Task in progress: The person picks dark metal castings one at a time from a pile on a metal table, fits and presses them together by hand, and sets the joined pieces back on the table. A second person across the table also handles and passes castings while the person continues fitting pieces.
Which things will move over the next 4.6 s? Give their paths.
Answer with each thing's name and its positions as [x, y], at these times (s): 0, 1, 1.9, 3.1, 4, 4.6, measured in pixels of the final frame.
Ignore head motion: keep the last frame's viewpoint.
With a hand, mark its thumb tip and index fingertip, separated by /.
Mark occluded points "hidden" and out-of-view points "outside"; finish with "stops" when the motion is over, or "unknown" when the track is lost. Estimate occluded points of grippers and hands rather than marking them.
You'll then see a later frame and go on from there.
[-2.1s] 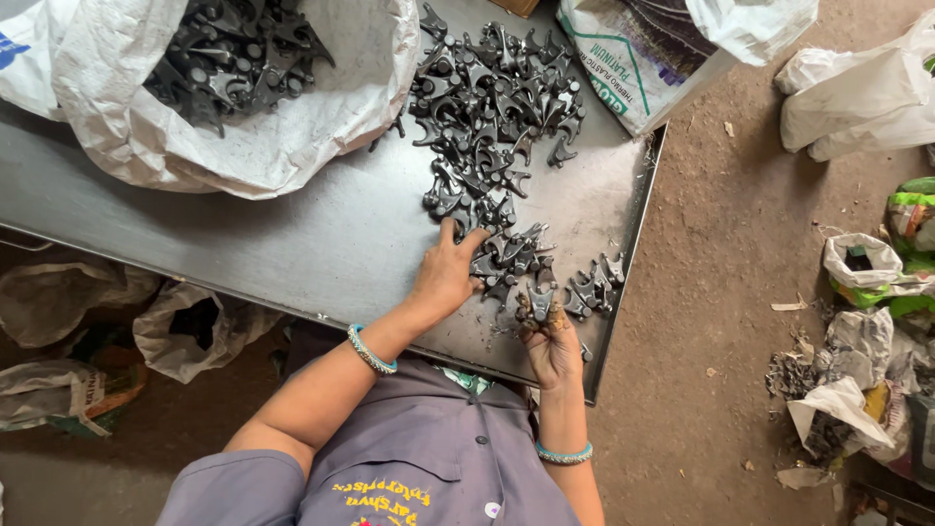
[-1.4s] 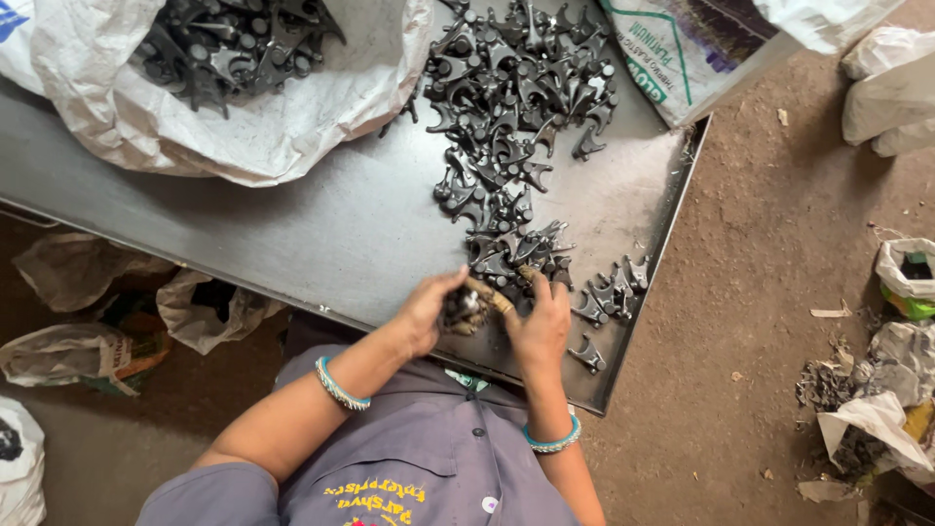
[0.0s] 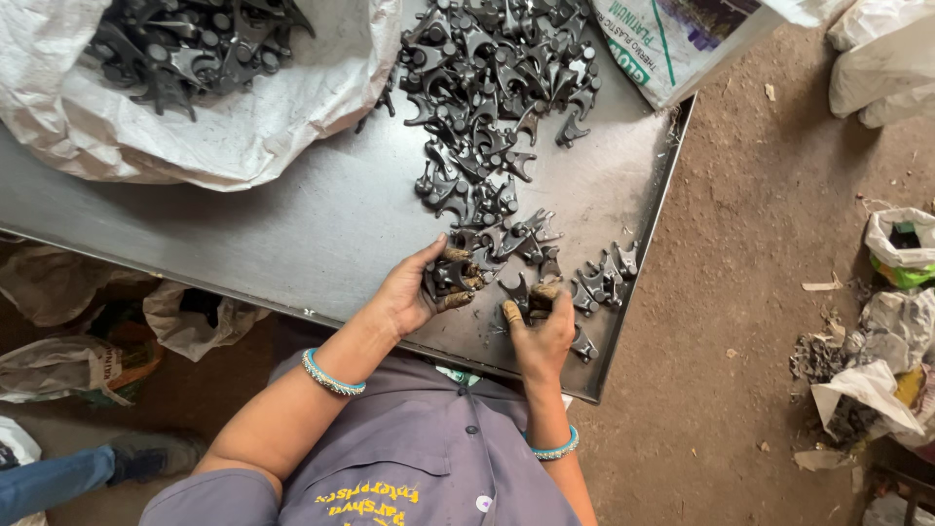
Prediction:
handful of dark metal castings: [450, 276] [440, 297] [461, 306] [447, 302] [179, 8] hidden
forked metal casting: hidden hidden hidden [523, 305] [551, 257] [500, 302]
left hand: [450, 225]/[471, 242] [458, 273]/[457, 271] [458, 244]/[489, 276] [459, 261]/[472, 270] outside [495, 304]/[499, 276]
right hand: [510, 302]/[544, 290] [508, 277]/[547, 254] [498, 285]/[513, 269] [550, 309]/[536, 298] [524, 267]/[554, 238] [525, 303]/[523, 270]

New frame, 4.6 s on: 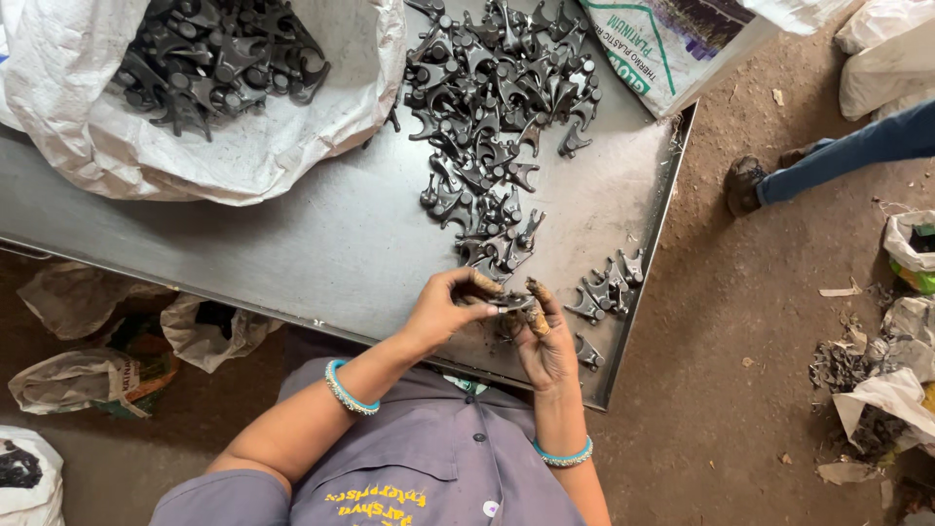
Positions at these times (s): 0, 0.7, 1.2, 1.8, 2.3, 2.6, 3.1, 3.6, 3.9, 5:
handful of dark metal castings: hidden [372, 251] [374, 307] [314, 328] [293, 384] [258, 322] [294, 331] [253, 397] [187, 337] [212, 387]
left hand: [507, 305]/[511, 280] [405, 241]/[409, 229] [404, 329]/[384, 285] [353, 340]/[323, 309] [323, 338]/[336, 347] [292, 340]/[280, 262] [322, 362]/[312, 272] [254, 329]/[302, 352] [182, 271]/[216, 277] [211, 303]/[270, 336]
right hand: [534, 305]/[533, 275] [476, 237]/[480, 201] [458, 348]/[482, 343] [470, 361]/[444, 358] [392, 353]/[408, 309] [385, 381]/[404, 342] [378, 420]/[418, 375] [336, 392]/[362, 360] [291, 424]/[317, 383] [274, 366]/[283, 333]

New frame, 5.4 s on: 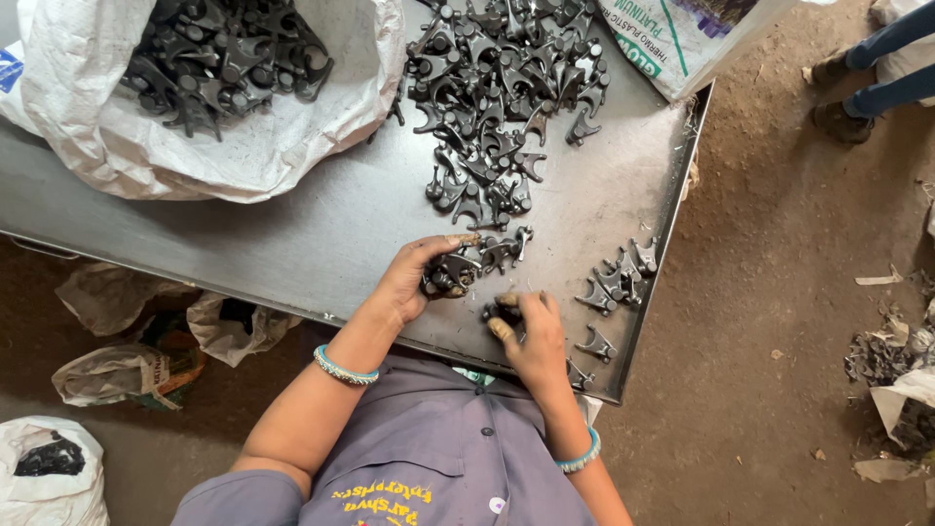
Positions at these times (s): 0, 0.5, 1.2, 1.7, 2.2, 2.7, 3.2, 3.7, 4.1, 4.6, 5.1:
handful of dark metal castings: [450, 273] [451, 285] [460, 305] [236, 50] hidden hidden hidden hidden hidden hidden hidden
forked metal casting: hidden hidden hidden [499, 248] [536, 309] hidden hidden hidden hidden hidden hidden
forked metal casting: hidden hidden hidden hidden [518, 249] [518, 249] [518, 284] [512, 311] [509, 314] [398, 253] hidden
forked metal casting: hidden hidden hidden hidden hidden hidden hidden [498, 268] [498, 268] [475, 264] [520, 300]
left hand: [453, 240]/[464, 243] [452, 251]/[472, 254] [477, 286]/[483, 274] [141, 78]/[232, 22] [439, 208]/[412, 143] [451, 239]/[454, 156] [483, 300]/[478, 220] [496, 302]/[499, 291] [492, 295]/[491, 302] [404, 201]/[423, 220] [479, 267]/[484, 257]
right hand: [492, 319]/[505, 298] [537, 318]/[543, 295] [494, 287]/[500, 274] [489, 267]/[501, 233] [517, 316]/[538, 295] [511, 281]/[539, 246] [521, 296]/[546, 263] [528, 321]/[539, 291] [532, 318]/[528, 293] [464, 281]/[472, 240] [541, 316]/[560, 279]

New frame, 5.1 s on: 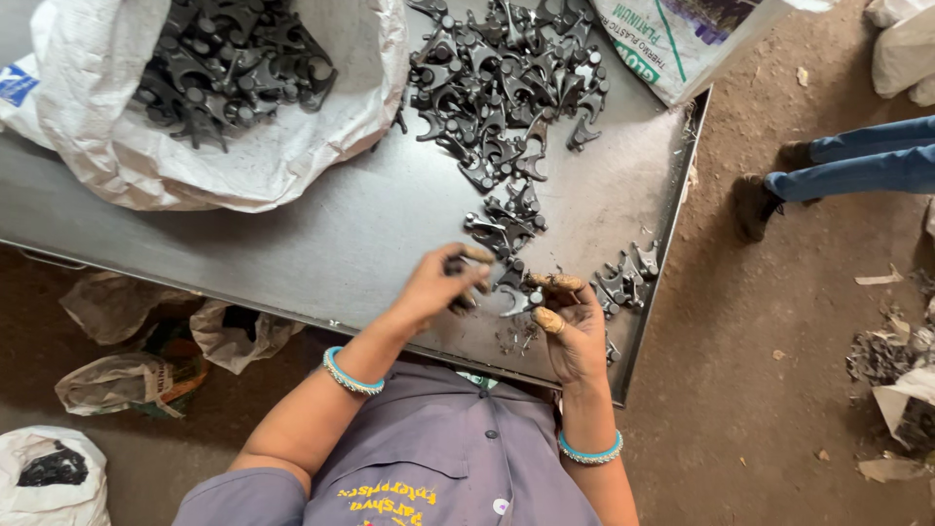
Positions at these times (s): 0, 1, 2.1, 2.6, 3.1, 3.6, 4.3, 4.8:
forked metal casting: hidden [512, 286] [512, 286] [521, 284] [558, 320] [540, 325] [537, 330] [666, 350]
pair of forked metal castings: hidden hidden [484, 248] [486, 249] [531, 301] [471, 325] stops
left hand: [486, 271]/[490, 262] [508, 297]/[498, 303] [494, 259]/[481, 238] [495, 255]/[483, 240] [517, 302]/[511, 295] [523, 320]/[530, 317] [523, 320]/[527, 333] [498, 318]/[493, 333]
right hand: [541, 314]/[557, 281] [551, 317]/[548, 305] [653, 313]/[661, 320] [501, 290]/[533, 268] [578, 333]/[586, 305] [560, 336]/[563, 313] [554, 342]/[547, 329] [699, 350]/[680, 348]

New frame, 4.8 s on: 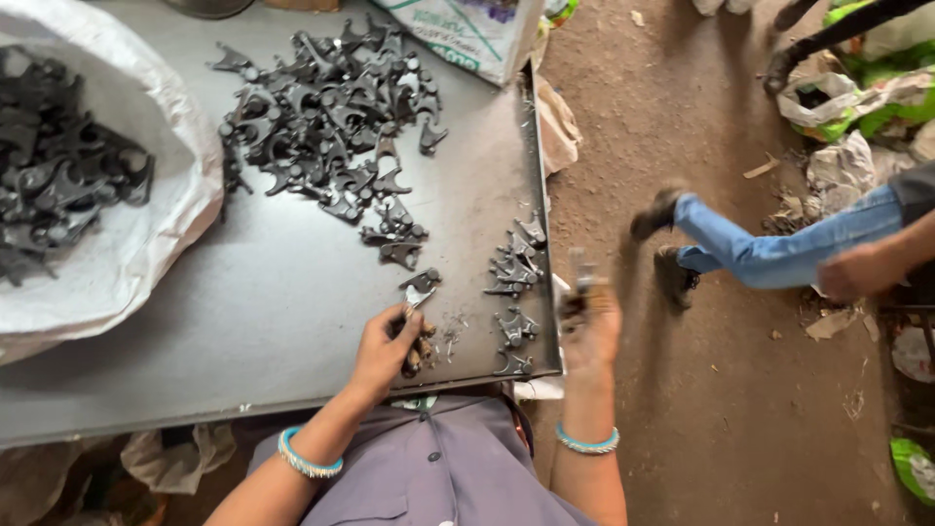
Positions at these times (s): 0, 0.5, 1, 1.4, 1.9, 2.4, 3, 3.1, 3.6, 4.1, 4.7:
forked metal casting: [580, 285] [688, 334] [449, 368] [534, 356] [538, 361] [535, 402] [525, 460] [538, 478] [501, 444] stops
forked metal casting: hidden hidden [410, 394] [431, 392] [429, 403] [426, 412] [422, 424] [423, 428] [421, 426] [420, 417] [418, 412]
left hand: [421, 314]/[424, 329] [420, 387]/[412, 376] [436, 400]/[417, 375] [437, 404]/[421, 382] [441, 407]/[432, 385] [482, 395]/[488, 339] [437, 430]/[430, 393] [431, 437]/[425, 409] [429, 433]/[424, 410] [429, 423]/[426, 402] [426, 415]/[422, 395]
right hand: [602, 274]/[589, 279] [707, 321]/[681, 321] [445, 367]/[466, 359] [512, 329]/[535, 303] [510, 324]/[539, 305] [509, 345]/[542, 313] [529, 343]/[557, 332] [548, 337]/[572, 328] [493, 352]/[517, 335] [480, 344]/[500, 323] [478, 338]/[496, 315]

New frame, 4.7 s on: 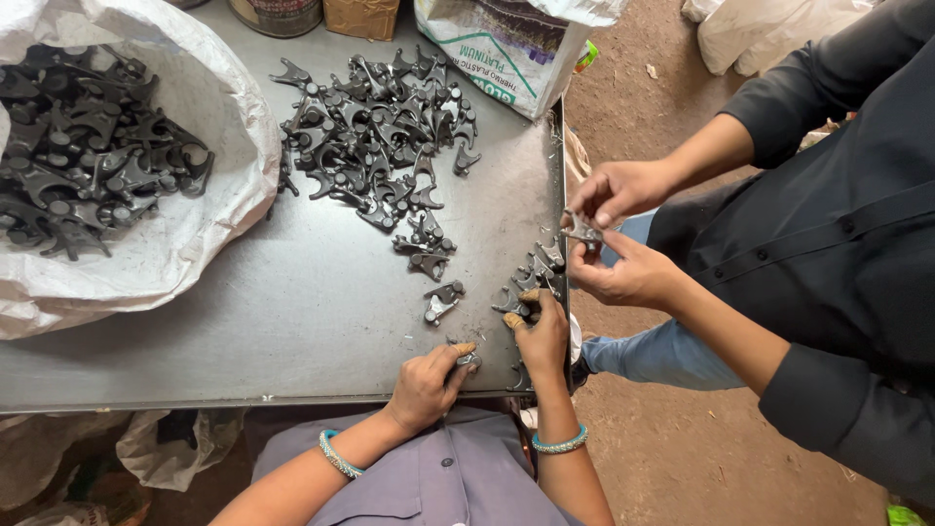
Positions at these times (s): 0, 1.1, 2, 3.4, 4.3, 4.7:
pair of forked metal castings: [443, 301] [443, 301] [443, 301] [443, 301] [442, 280] [433, 268]
left hand: [470, 366]/[470, 348] [467, 360]/[465, 343] [468, 357]/[465, 340] [458, 339]/[456, 323] [448, 301]/[445, 238] [433, 289]/[432, 235]
right hand: [512, 316]/[530, 296] [506, 298]/[533, 286] [519, 275]/[542, 270] [532, 280]/[555, 278] [521, 277]/[532, 268] [525, 257]/[528, 236]

